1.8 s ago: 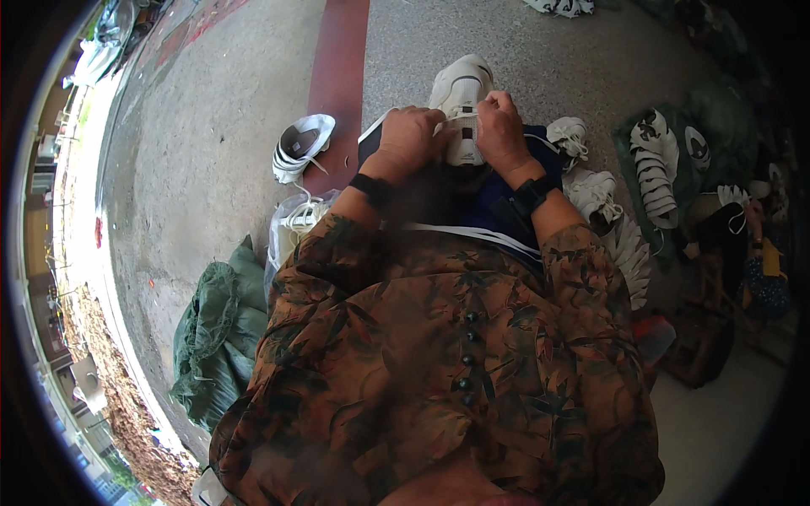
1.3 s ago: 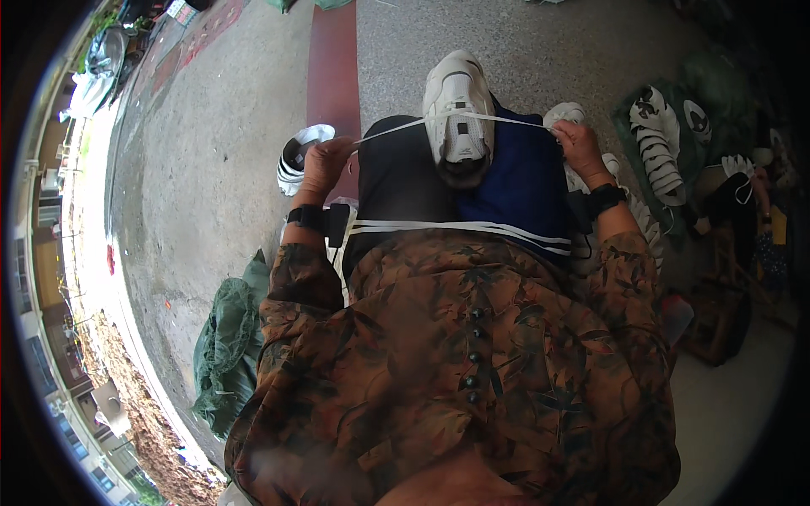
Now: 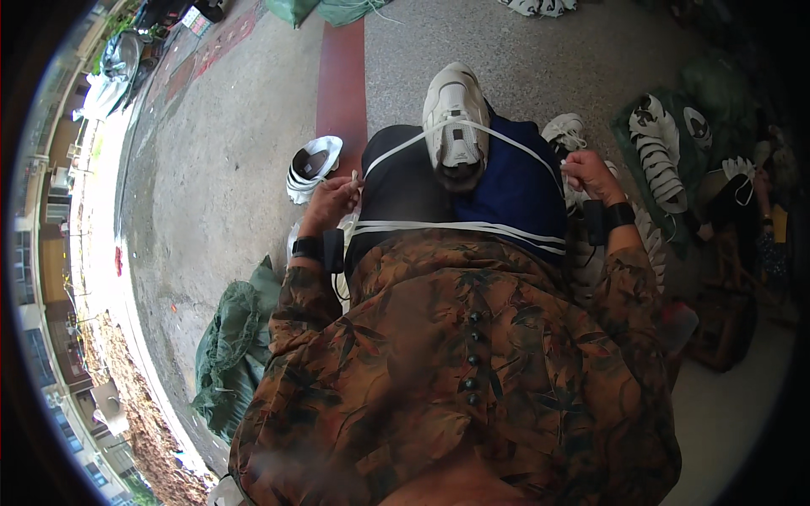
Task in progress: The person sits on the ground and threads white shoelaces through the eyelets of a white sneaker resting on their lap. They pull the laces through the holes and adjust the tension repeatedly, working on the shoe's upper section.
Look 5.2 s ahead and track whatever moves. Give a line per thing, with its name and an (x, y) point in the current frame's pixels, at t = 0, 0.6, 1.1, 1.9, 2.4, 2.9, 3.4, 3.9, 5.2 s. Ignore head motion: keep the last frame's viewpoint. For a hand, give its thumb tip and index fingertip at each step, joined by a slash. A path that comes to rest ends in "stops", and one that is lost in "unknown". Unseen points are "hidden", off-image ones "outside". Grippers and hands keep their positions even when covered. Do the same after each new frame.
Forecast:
white shoelace: (456, 121) (456, 120) (457, 119) (457, 117) (453, 116) (454, 114) (446, 119) (475, 122) (456, 127)
left hand: (356, 184)/(361, 188) (438, 132)/(435, 135) (438, 133)/(432, 139) (438, 116)/(437, 115) (442, 118)/(434, 119) (448, 133)/(442, 129) (439, 130)/(437, 128) (462, 124)/(459, 124) (294, 218)/(293, 216)
right hand: (563, 167)/(568, 174) (480, 119)/(485, 124) (480, 116)/(485, 118) (475, 131)/(480, 125) (465, 128)/(467, 126) (453, 129)/(454, 127) (447, 129)/(449, 129) (496, 179)/(503, 181) (626, 199)/(625, 200)

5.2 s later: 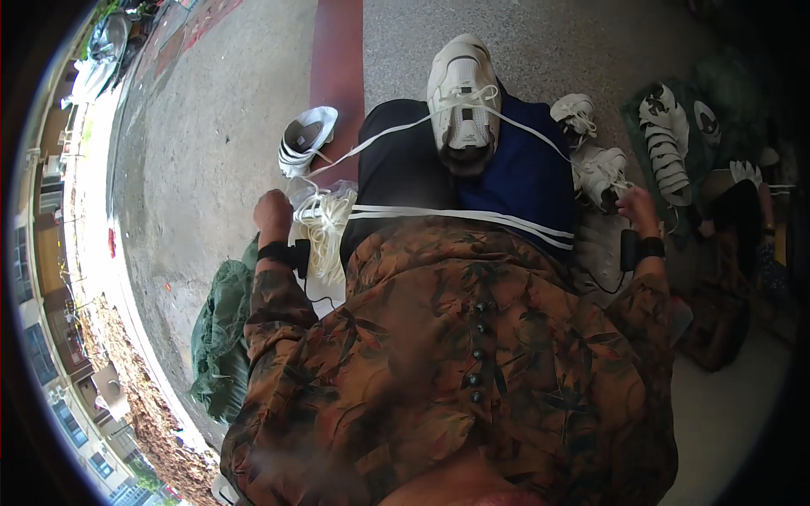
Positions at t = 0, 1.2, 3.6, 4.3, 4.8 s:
left hand: (288, 195)/(287, 193) (449, 93)/(441, 101) (296, 220)/(292, 229) (445, 109)/(441, 111) (444, 106)/(442, 106)
right hand: (637, 193)/(637, 194) (494, 100)/(499, 101) (631, 212)/(633, 218) (495, 99)/(502, 104) (495, 101)/(497, 101)

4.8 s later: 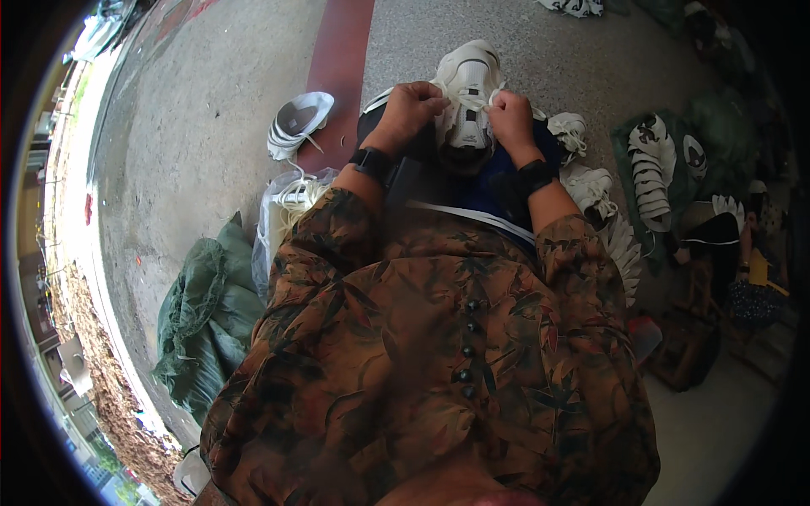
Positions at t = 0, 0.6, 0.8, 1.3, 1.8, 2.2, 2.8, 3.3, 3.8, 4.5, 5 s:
white sneaker: (467, 104) (468, 100) (477, 97) (468, 85) (461, 91) (460, 96) (460, 98) (449, 85) (459, 92) (458, 101) (459, 102)
white shoelace: (470, 100) (470, 98) (474, 96) (449, 89) (465, 96) (476, 106) (471, 100) (468, 96) (476, 98) (484, 104) (483, 103)
left hand: (445, 104)/(443, 105) (450, 107)/(445, 105) (456, 104)/(446, 102) (453, 112)/(448, 111) (438, 109)/(442, 106) (451, 114)/(451, 109) (458, 120)/(450, 122) (444, 122)/(440, 122) (452, 119)/(445, 122) (452, 121)/(455, 115) (459, 119)/(459, 116)
right hand: (493, 107)/(495, 107) (484, 122)/(491, 116) (497, 119)/(500, 119) (461, 111)/(466, 109) (452, 117)/(453, 112) (474, 162)/(478, 166) (487, 121)/(487, 119) (466, 128)/(469, 126) (467, 141)/(471, 143) (510, 125)/(503, 121) (511, 125)/(507, 122)

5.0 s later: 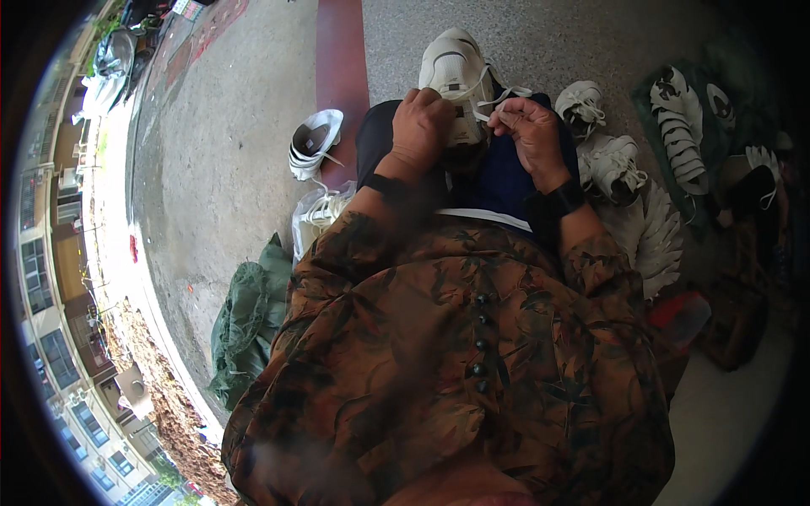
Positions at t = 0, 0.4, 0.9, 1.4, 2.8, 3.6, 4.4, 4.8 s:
white shoelace: (470, 95) (478, 93) (456, 95) (451, 98) (457, 91) (455, 106) (457, 97) (454, 96)
left hand: (450, 116)/(450, 113) (466, 115)/(466, 110) (436, 121)/(436, 127) (430, 123)/(432, 129) (437, 109)/(431, 106) (250, 158)/(251, 173) (439, 102)/(437, 105) (427, 96)/(425, 98)
right hand: (503, 112)/(498, 110) (502, 111)/(497, 106) (476, 109)/(477, 110) (474, 110)/(475, 112) (470, 118)/(462, 107) (668, 151)/(663, 163) (475, 96)/(476, 96) (465, 103)/(477, 109)

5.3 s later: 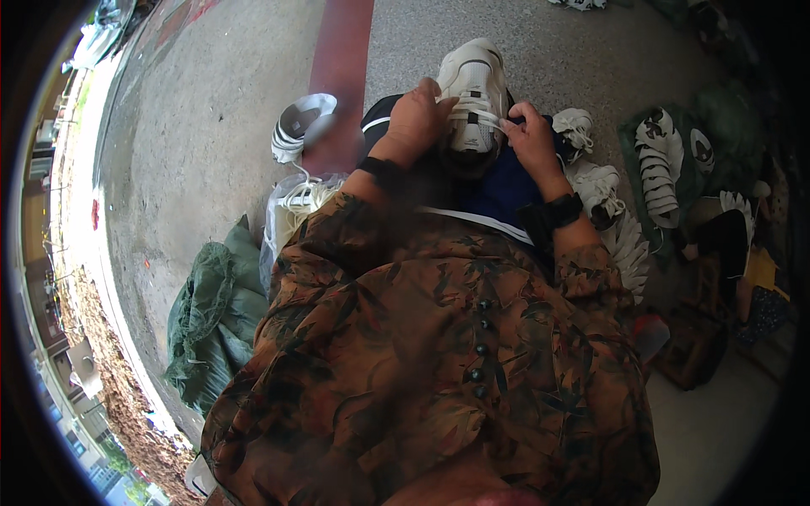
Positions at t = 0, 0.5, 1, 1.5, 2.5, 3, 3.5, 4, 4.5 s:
left hand: (451, 101)/(435, 95) (443, 127)/(433, 103) (464, 112)/(452, 102) (462, 83)/(453, 80) (469, 117)/(458, 113) (465, 114)/(456, 110) (457, 112)/(454, 104) (455, 102)/(449, 98) (432, 144)/(425, 145)
right hand: (506, 123)/(509, 116) (536, 140)/(545, 120) (500, 120)/(501, 98) (491, 102)/(488, 96) (492, 103)/(493, 98) (487, 110)/(487, 110) (485, 99)/(491, 100) (487, 108)/(490, 107) (496, 128)/(503, 120)

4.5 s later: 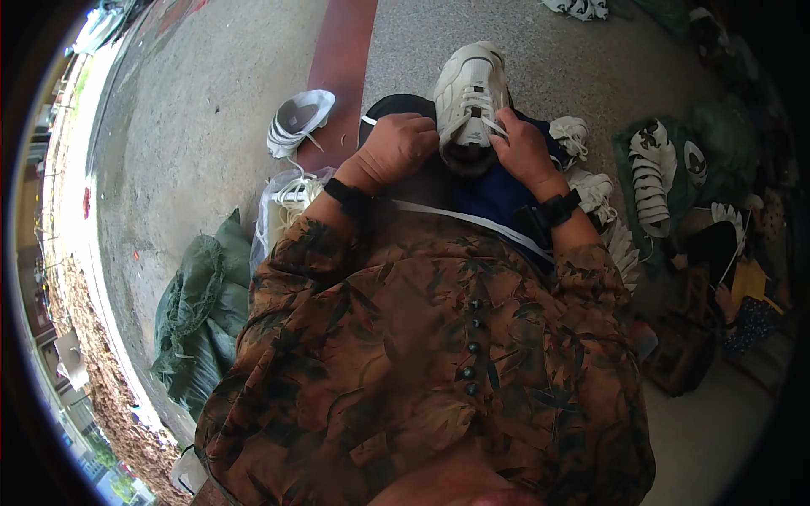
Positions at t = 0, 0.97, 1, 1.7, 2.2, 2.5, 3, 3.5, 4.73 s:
left hand: (432, 144)/(426, 144) (454, 113)/(455, 100) (454, 115)/(455, 103) (456, 116)/(466, 103) (463, 107)/(463, 104) (461, 106)/(463, 103) (447, 113)/(442, 112) (323, 146)/(324, 145) (448, 115)/(445, 120)
right hand: (496, 131)/(503, 123) (490, 125)/(500, 116) (491, 125)/(501, 116) (487, 125)/(500, 117) (487, 115)/(496, 116) (501, 109)/(501, 107) (520, 133)/(522, 135) (598, 187)/(595, 188) (509, 113)/(515, 119)

